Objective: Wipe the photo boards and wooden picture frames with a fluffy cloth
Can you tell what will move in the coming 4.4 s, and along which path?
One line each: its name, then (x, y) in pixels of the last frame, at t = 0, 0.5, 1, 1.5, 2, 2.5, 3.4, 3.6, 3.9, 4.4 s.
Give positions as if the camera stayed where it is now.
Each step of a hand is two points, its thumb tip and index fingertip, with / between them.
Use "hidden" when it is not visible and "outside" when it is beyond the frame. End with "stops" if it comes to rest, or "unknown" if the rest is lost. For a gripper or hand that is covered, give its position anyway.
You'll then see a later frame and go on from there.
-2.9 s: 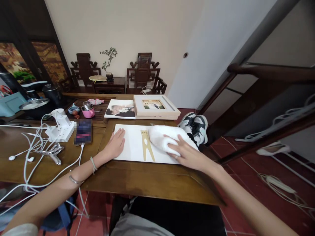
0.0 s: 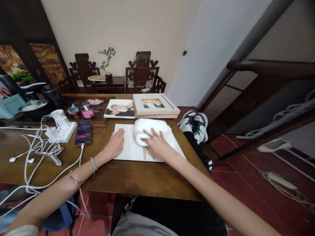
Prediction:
fluffy white cloth: (152, 132) (150, 137) (152, 154) (143, 127) (148, 151) (135, 140) (135, 123) (158, 126) (174, 148) (160, 124)
left hand: (124, 138)/(126, 132) (124, 138)/(126, 131) (124, 139)/(125, 131) (124, 138)/(126, 131) (124, 140)/(126, 132) (117, 128)/(121, 125) (125, 139)/(128, 134) stops
right hand: (153, 146)/(141, 140) (153, 151)/(140, 145) (156, 175)/(141, 168) (139, 138)/(132, 133) (147, 170)/(136, 163) (131, 159)/(124, 154) (134, 127)/(130, 128) (162, 128)/(155, 126) (184, 164)/(168, 165) (166, 134)/(158, 136)

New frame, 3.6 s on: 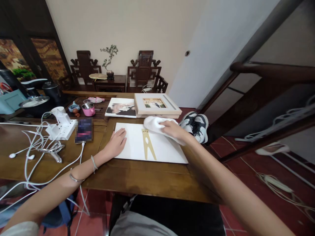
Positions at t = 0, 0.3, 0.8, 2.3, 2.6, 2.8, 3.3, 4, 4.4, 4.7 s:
fluffy white cloth: (159, 126) (175, 149) (162, 124) (169, 146) (165, 145) (163, 145) (155, 130) (151, 142) (148, 132) (152, 157)
right hand: (163, 128)/(156, 126) (185, 165)/(168, 165) (167, 135)/(158, 136) (182, 158)/(167, 154) unknown

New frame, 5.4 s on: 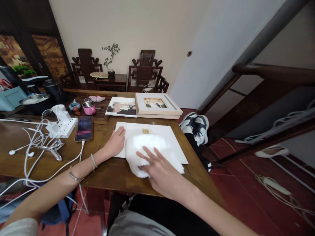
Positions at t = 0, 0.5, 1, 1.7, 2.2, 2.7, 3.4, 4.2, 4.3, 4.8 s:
fluffy white cloth: (151, 154) (143, 132) (148, 137) (155, 125) (177, 155) (164, 127) (167, 129) (169, 144) (160, 128) (163, 158)
left hand: (124, 137)/(126, 131) (123, 130)/(125, 126) (127, 135)/(128, 131) (125, 138)/(129, 132) stops
right hand: (153, 172)/(138, 166) (135, 145)/(130, 141) (161, 149)/(146, 150) (156, 126)/(150, 125) (191, 173)/(175, 169) (171, 136)/(160, 135) (174, 135)/(166, 134) (182, 157)/(168, 153) (164, 138)/(152, 136) (174, 179)/(154, 175)

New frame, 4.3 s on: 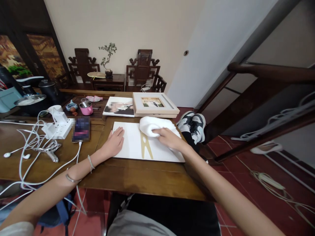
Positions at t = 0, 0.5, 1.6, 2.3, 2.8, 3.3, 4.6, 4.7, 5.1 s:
fluffy white cloth: (157, 128) (160, 157) (144, 137) (146, 155) (134, 134) (143, 130) (164, 135) (161, 127) (168, 143)
left hand: (123, 138)/(126, 132) (123, 139)/(126, 132) (123, 138)/(126, 132) (122, 139)/(127, 132) (117, 127)/(120, 124) (123, 137)/(126, 132) stops
right hand: (161, 138)/(149, 136) (171, 178)/(151, 175) (145, 151)/(133, 145) (146, 174)/(133, 167) (129, 150)/(123, 145) (147, 140)/(136, 137) (175, 144)/(163, 141) (168, 134)/(158, 131) (181, 155)/(168, 151)

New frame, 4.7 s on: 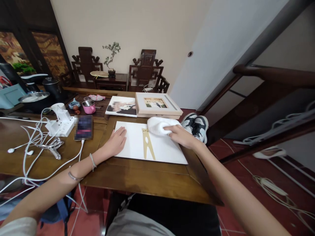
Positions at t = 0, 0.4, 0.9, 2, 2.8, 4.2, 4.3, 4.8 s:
fluffy white cloth: (164, 127) (171, 144) (166, 128) (161, 128) (158, 129) (148, 138) (146, 129) (149, 157)
right hand: (171, 134)/(160, 132) (183, 156)/(170, 152) (169, 140)/(158, 137) (162, 140)/(151, 136) (157, 141)/(146, 136) (151, 153)/(138, 148) (145, 144)/(134, 138) (153, 176)/(136, 173)

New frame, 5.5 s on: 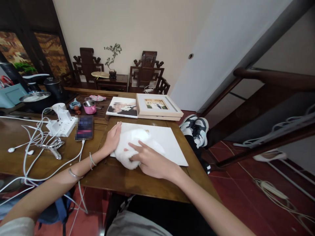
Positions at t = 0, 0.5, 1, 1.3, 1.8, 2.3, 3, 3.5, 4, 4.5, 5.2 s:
fluffy white cloth: (136, 148) (143, 124) (152, 125) (172, 145) (164, 127) (182, 160) (169, 138) (166, 133) (169, 156) (155, 128) (151, 134)
left hand: (119, 125)/(123, 123) (126, 139)/(129, 133) stops
right hand: (144, 163)/(130, 165) (140, 128)/(132, 127) (151, 126)/(145, 126) (177, 160)/(163, 156) (168, 137)/(158, 137) (195, 179)/(176, 173) (179, 153)/(166, 150) (171, 145)/(158, 141) (178, 177)/(159, 172) (154, 139)/(143, 134) (149, 147)/(139, 140)

